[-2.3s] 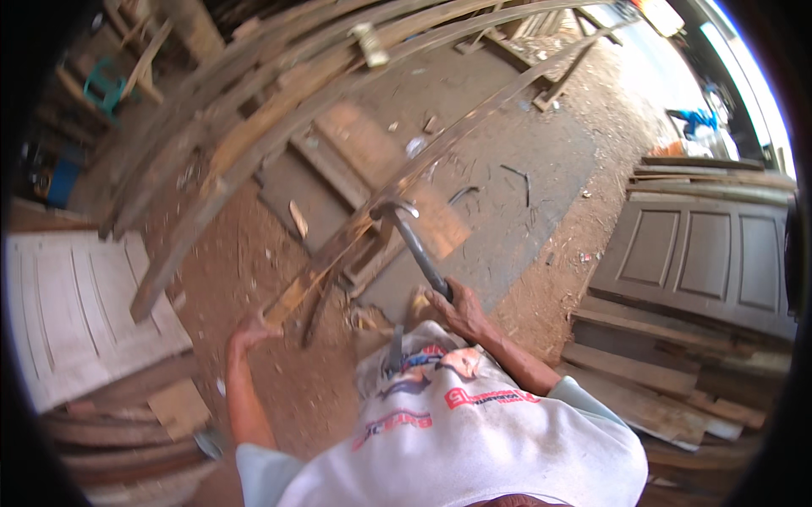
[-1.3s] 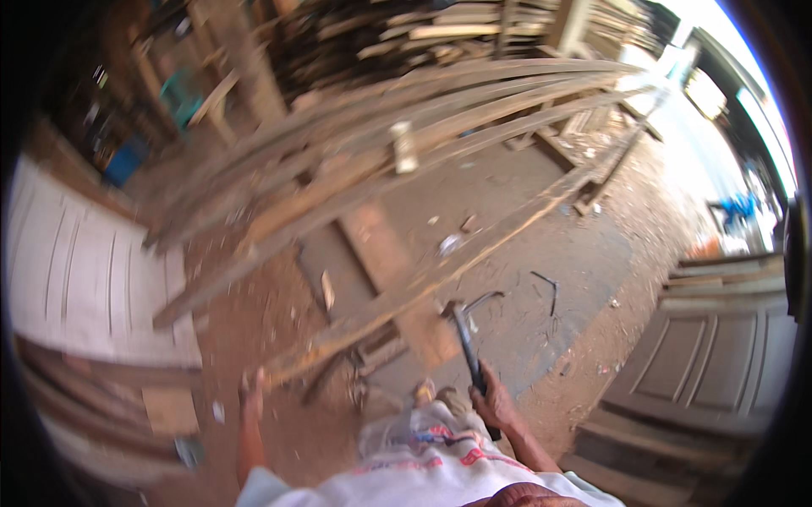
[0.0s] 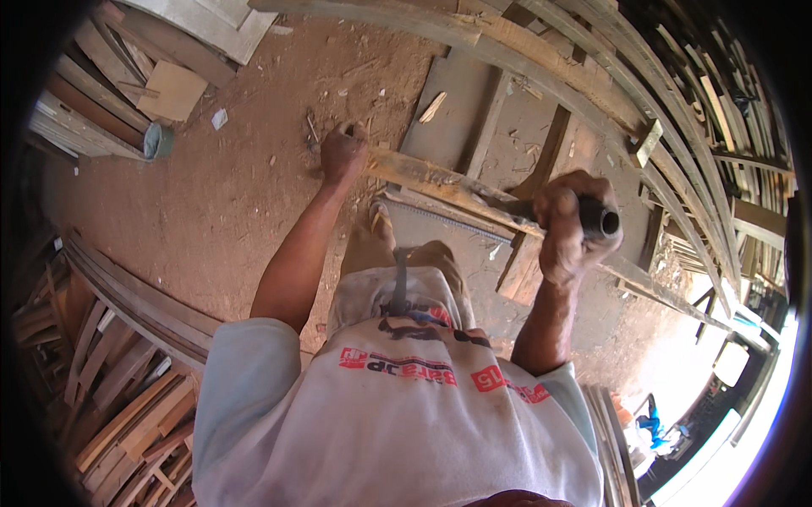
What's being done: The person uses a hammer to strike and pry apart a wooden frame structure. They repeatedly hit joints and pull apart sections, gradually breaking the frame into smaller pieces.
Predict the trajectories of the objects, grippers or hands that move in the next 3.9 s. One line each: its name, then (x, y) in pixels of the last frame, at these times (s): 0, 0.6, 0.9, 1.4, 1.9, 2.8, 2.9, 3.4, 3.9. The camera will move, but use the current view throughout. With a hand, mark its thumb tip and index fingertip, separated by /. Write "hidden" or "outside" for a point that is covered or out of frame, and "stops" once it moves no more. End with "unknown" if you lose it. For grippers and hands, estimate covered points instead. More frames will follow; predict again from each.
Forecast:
claw hammer with dark pipe handle: (539, 212) (519, 194) (503, 198) (548, 212) (562, 220) (596, 254) (606, 276) (616, 314) (606, 330)
long narrow wooden plank: (507, 210) (527, 213) (510, 207) (538, 224) (542, 229) (591, 245) (599, 252) (599, 252) (607, 256)
left hand: (358, 124)/(354, 132) (363, 123)/(356, 130) (360, 134)/(353, 142) (363, 118)/(359, 128) (362, 115)/(354, 128) (448, 165)/(455, 160) (474, 159)/(479, 152) (603, 239)/(609, 202) (558, 248)/(573, 217)
right hand: (557, 190)/(559, 189) (598, 159)/(598, 181) (616, 215)/(603, 221) (624, 209)/(610, 207) (648, 237)/(638, 223) (639, 268)/(624, 264) (643, 291)/(627, 286) (628, 331)/(613, 326) (604, 323)/(603, 324)

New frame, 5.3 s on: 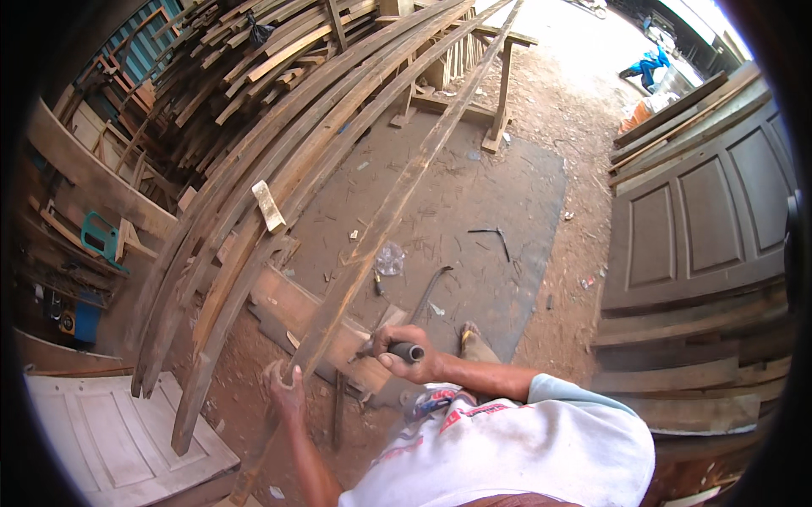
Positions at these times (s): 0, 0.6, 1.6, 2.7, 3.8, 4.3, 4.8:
claw hammer with dark pipe handle: (391, 349) (539, 224) (535, 85) (486, 16) (489, 13) (492, 17) (479, 9)
long narrow wooden plank: (387, 218) (430, 147) (470, 81) (476, 56) (474, 43) (466, 61) (465, 19)
left hand: (297, 372)/(281, 363) (415, 253)/(405, 239) (472, 101)/(456, 87) (481, 93)/(459, 77) (479, 68)/(457, 62) (487, 71)/(468, 74) (407, 52)/(390, 48)
right hand: (378, 361)/(386, 355) (519, 223)/(531, 226) (525, 78)/(530, 84) (483, 12)/(489, 19) (486, 4)/(491, 8) outside/(495, 2) (471, 11)/(476, 10)

